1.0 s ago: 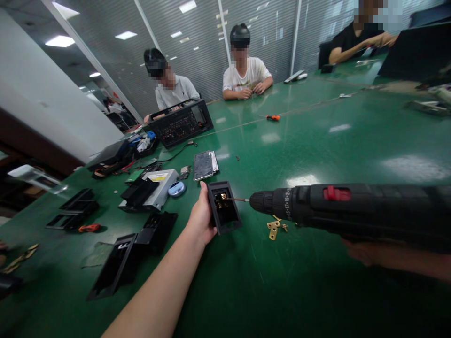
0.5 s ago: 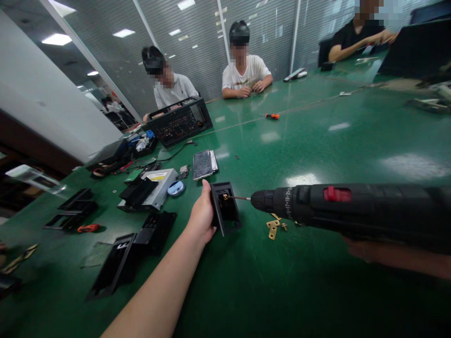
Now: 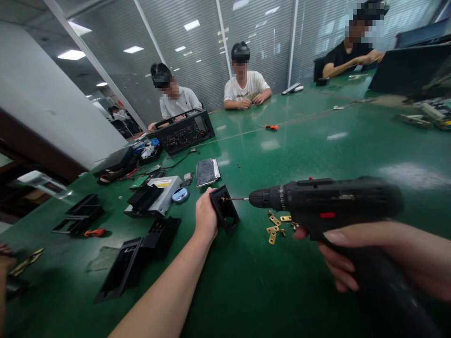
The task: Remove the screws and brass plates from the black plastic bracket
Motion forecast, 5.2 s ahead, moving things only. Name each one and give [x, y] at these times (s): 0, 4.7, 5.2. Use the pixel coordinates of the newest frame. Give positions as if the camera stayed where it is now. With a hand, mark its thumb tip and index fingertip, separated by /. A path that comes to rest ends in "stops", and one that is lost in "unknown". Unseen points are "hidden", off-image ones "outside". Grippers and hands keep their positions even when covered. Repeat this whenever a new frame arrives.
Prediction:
left hand: [211, 187]/[217, 193] [220, 184]/[220, 188] [220, 184]/[220, 187]

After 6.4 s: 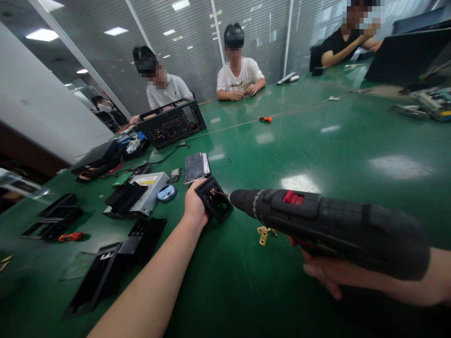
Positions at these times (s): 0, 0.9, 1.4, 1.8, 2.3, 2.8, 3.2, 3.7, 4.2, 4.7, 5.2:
black and red cordless drill: [328, 226] [330, 225] [327, 226] [324, 227] [324, 226] [328, 224] [330, 224] [336, 216] stops
right hand: [300, 271]/[321, 290] [302, 271]/[281, 245] unknown

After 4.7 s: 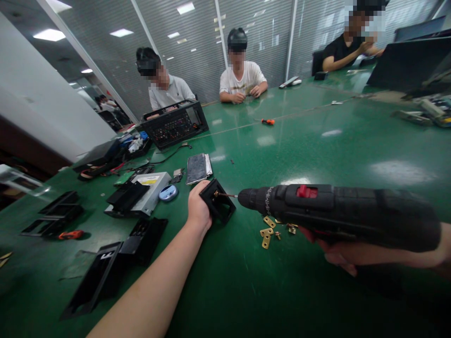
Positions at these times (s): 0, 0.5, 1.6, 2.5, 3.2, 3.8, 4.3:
right hand: [323, 259]/[288, 212] [325, 262]/[288, 211] [329, 265]/[309, 240] [326, 262]/[304, 244] [329, 262]/[288, 210] [329, 264]/[289, 213] [330, 263]/[306, 239]

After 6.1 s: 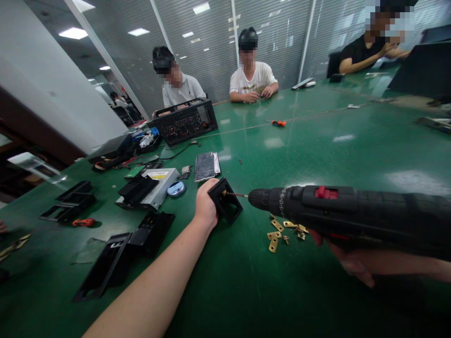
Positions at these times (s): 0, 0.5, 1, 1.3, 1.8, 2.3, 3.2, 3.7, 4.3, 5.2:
black and red cordless drill: [361, 218] [351, 218] [351, 219] [351, 220] [352, 220] [355, 219] [356, 219] [354, 220] [344, 218] [354, 215]

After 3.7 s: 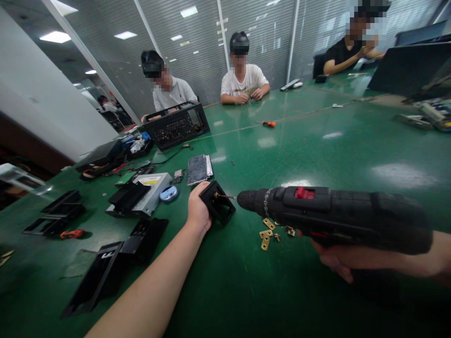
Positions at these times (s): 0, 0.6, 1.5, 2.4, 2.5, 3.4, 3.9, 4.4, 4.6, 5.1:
right hand: [323, 267]/[330, 270] [323, 269]/[297, 247] [323, 263]/[299, 241] [324, 270]/[302, 248] [322, 270]/[303, 250] [324, 267]/[303, 249] [324, 266]/[300, 244] [323, 265]/[299, 242] [323, 267]/[303, 248] [323, 266]/[302, 248]

